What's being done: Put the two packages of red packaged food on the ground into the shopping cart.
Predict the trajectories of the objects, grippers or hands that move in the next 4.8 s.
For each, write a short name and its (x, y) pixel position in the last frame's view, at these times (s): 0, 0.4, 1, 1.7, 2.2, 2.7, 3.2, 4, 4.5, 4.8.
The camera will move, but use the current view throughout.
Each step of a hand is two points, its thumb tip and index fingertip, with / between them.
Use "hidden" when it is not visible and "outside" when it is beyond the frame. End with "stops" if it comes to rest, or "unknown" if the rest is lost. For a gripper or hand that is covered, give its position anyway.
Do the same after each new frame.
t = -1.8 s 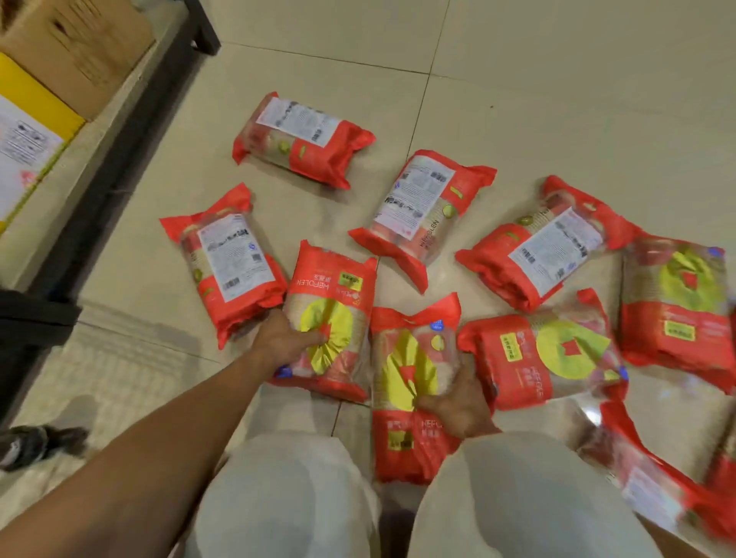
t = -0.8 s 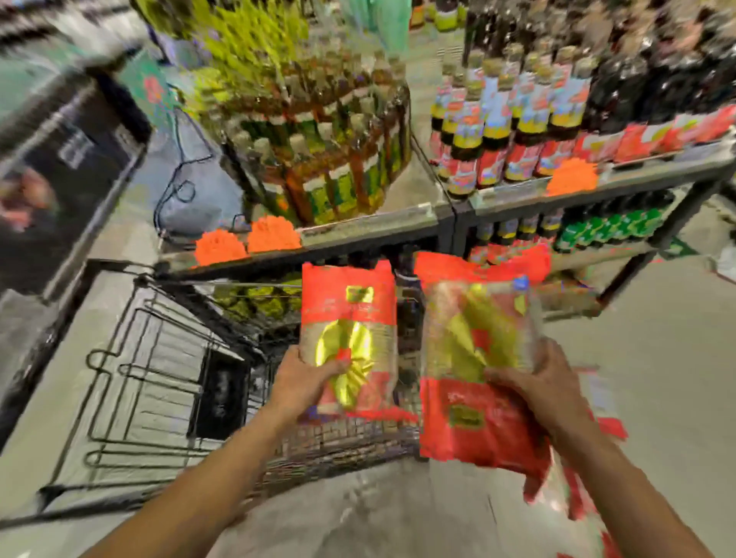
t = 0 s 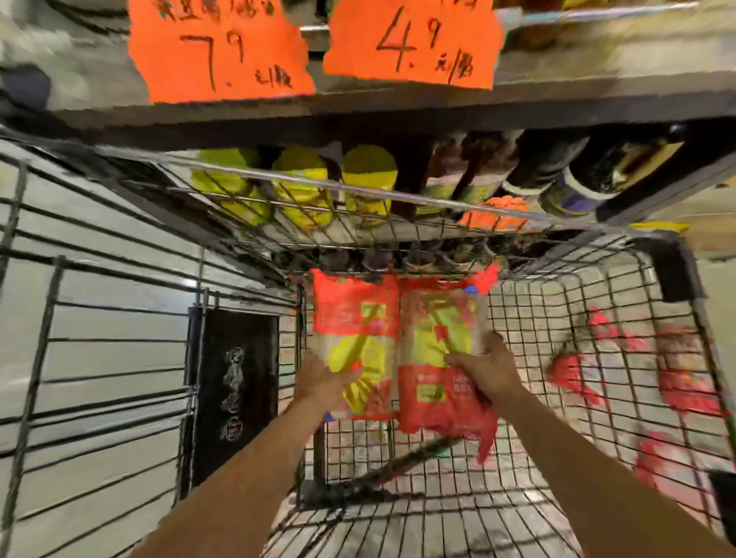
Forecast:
red food package: (355, 345) (340, 355) (389, 355) (389, 355) (389, 355) (389, 355) (389, 355) (389, 355) (389, 355) hidden
red food package: (444, 354) (436, 356) (453, 329) stops
red food package: (593, 360) (593, 360) (593, 360) (593, 360) (593, 360) (593, 360) (597, 360) outside hidden hidden
red food package: (692, 366) (692, 366) (692, 366) (692, 366) (692, 366) (692, 366) (681, 366) outside hidden outside
left hand: (365, 366)/(322, 362) (339, 374)/(321, 368) outside outside outside (687, 365)/(663, 333) (622, 368)/(580, 346) outside unknown
right hand: (439, 361)/(471, 344) (447, 353)/(479, 329) unknown

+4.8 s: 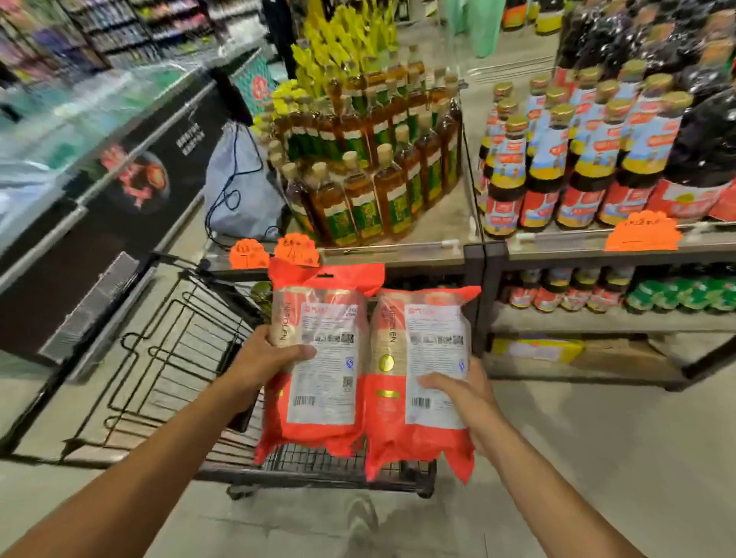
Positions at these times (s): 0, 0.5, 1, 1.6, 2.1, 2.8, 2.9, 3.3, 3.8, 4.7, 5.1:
red food package: (319, 359) (276, 387) (293, 382) (291, 372) stops
red food package: (421, 377) (367, 400) (399, 399) (380, 414) stops
left hand: (314, 357)/(297, 336) (274, 379)/(271, 373) (290, 375)/(279, 370) (342, 372)/(363, 333) outside outside outside outside outside outside outside
right hand: (418, 384)/(429, 358) (368, 408)/(375, 397) (386, 401)/(417, 404) (350, 395)/(394, 381) outside outside outside outside outside outside unknown

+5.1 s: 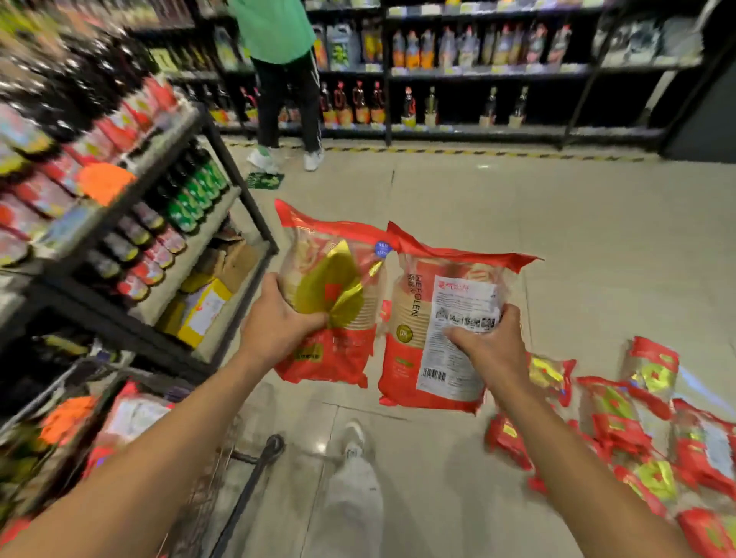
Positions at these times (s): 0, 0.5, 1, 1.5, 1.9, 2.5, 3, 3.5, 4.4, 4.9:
red food package: (331, 299) outside outside (96, 512) (47, 521) (30, 519) (3, 515) stops
red food package: (446, 324) (78, 400) (49, 455) (150, 426) (99, 441) (106, 419) stops
red food package: (370, 316) (370, 316) (370, 316) (370, 316) (370, 316) (370, 316) (370, 316) (370, 316) (370, 318) (360, 277)
red food package: (422, 326) (422, 326) (422, 326) (422, 326) (422, 326) (422, 326) (422, 326) (422, 326) (419, 328) (416, 280)
left hand: (336, 313)/(292, 286) outside outside (66, 515)/(54, 532) outside (27, 424)/(14, 363) (349, 333)/(335, 290) (352, 263)/(344, 255) (373, 317)/(366, 317) (362, 276)/(350, 272)
right hand: (447, 329)/(484, 309) (31, 434)/(72, 367) outside/(21, 427) (116, 424)/(123, 405) (44, 446)/(61, 407) (82, 408)/(134, 332) (403, 334)/(439, 295) (396, 262)/(418, 249) (420, 333)/(426, 336) (413, 285)/(425, 275)

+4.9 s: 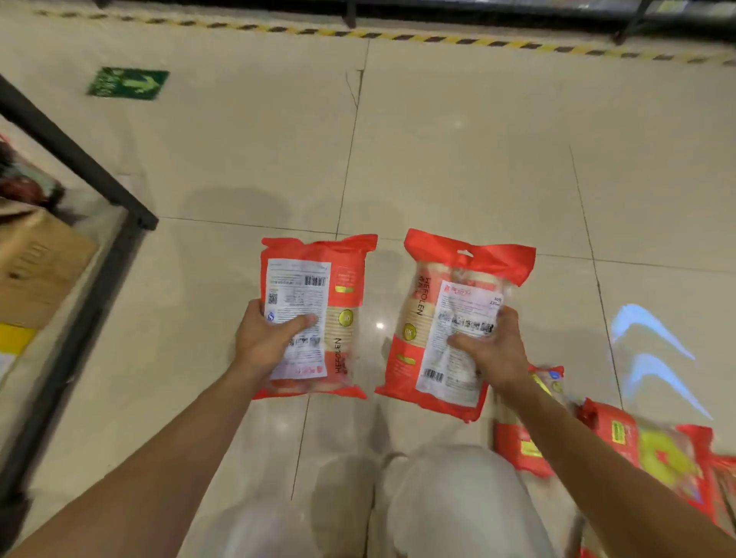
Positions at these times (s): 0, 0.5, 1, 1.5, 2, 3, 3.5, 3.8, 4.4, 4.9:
red food package: (612, 545) (612, 545) (612, 545) (612, 545) (612, 545) (612, 545) (612, 545) (612, 545) (612, 545) (614, 526)

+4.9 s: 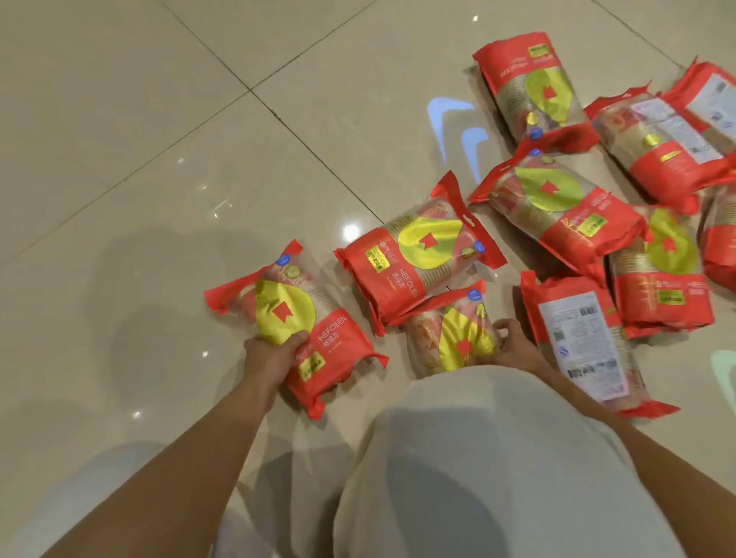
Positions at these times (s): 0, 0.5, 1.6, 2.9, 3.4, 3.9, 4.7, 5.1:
red food package: (299, 328) (235, 321) hidden hidden hidden hidden hidden hidden
red food package: (452, 336) (513, 329) hidden hidden hidden hidden hidden hidden
left hand: (314, 332)/(277, 341) (250, 332)/(188, 321) unknown
right hand: (467, 371)/(492, 337) (516, 347)/(549, 308) unknown

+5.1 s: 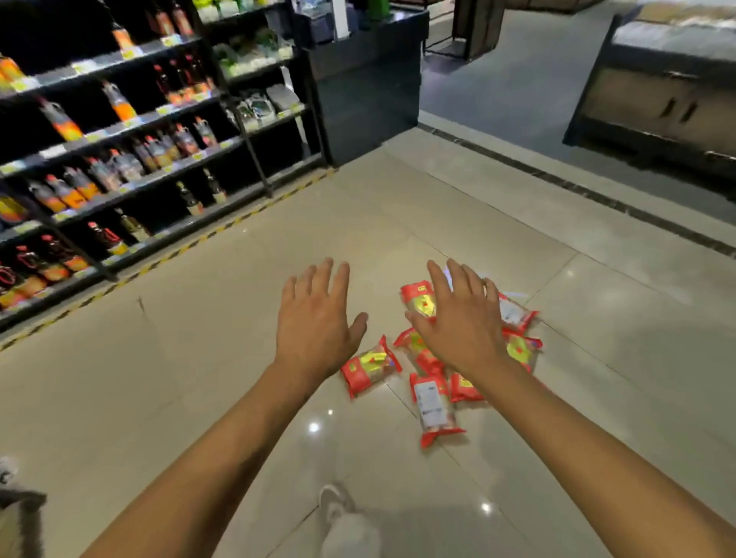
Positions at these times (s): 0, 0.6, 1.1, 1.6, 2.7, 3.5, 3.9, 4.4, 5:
red food package: (370, 367) (370, 367) (371, 369) (366, 360) outside hidden hidden hidden hidden
red food package: (434, 407) (434, 407) (432, 402) (429, 386) (7, 468) outside outside outside hidden
left hand: (365, 314)/(341, 266) (375, 290)/(369, 271) (376, 361)/(368, 348) (374, 348)/(363, 343) outside unknown
right hand: (410, 309)/(434, 268) (425, 302)/(447, 288) (426, 393)/(441, 390) (420, 375)/(437, 369) outside outside outside outside unknown

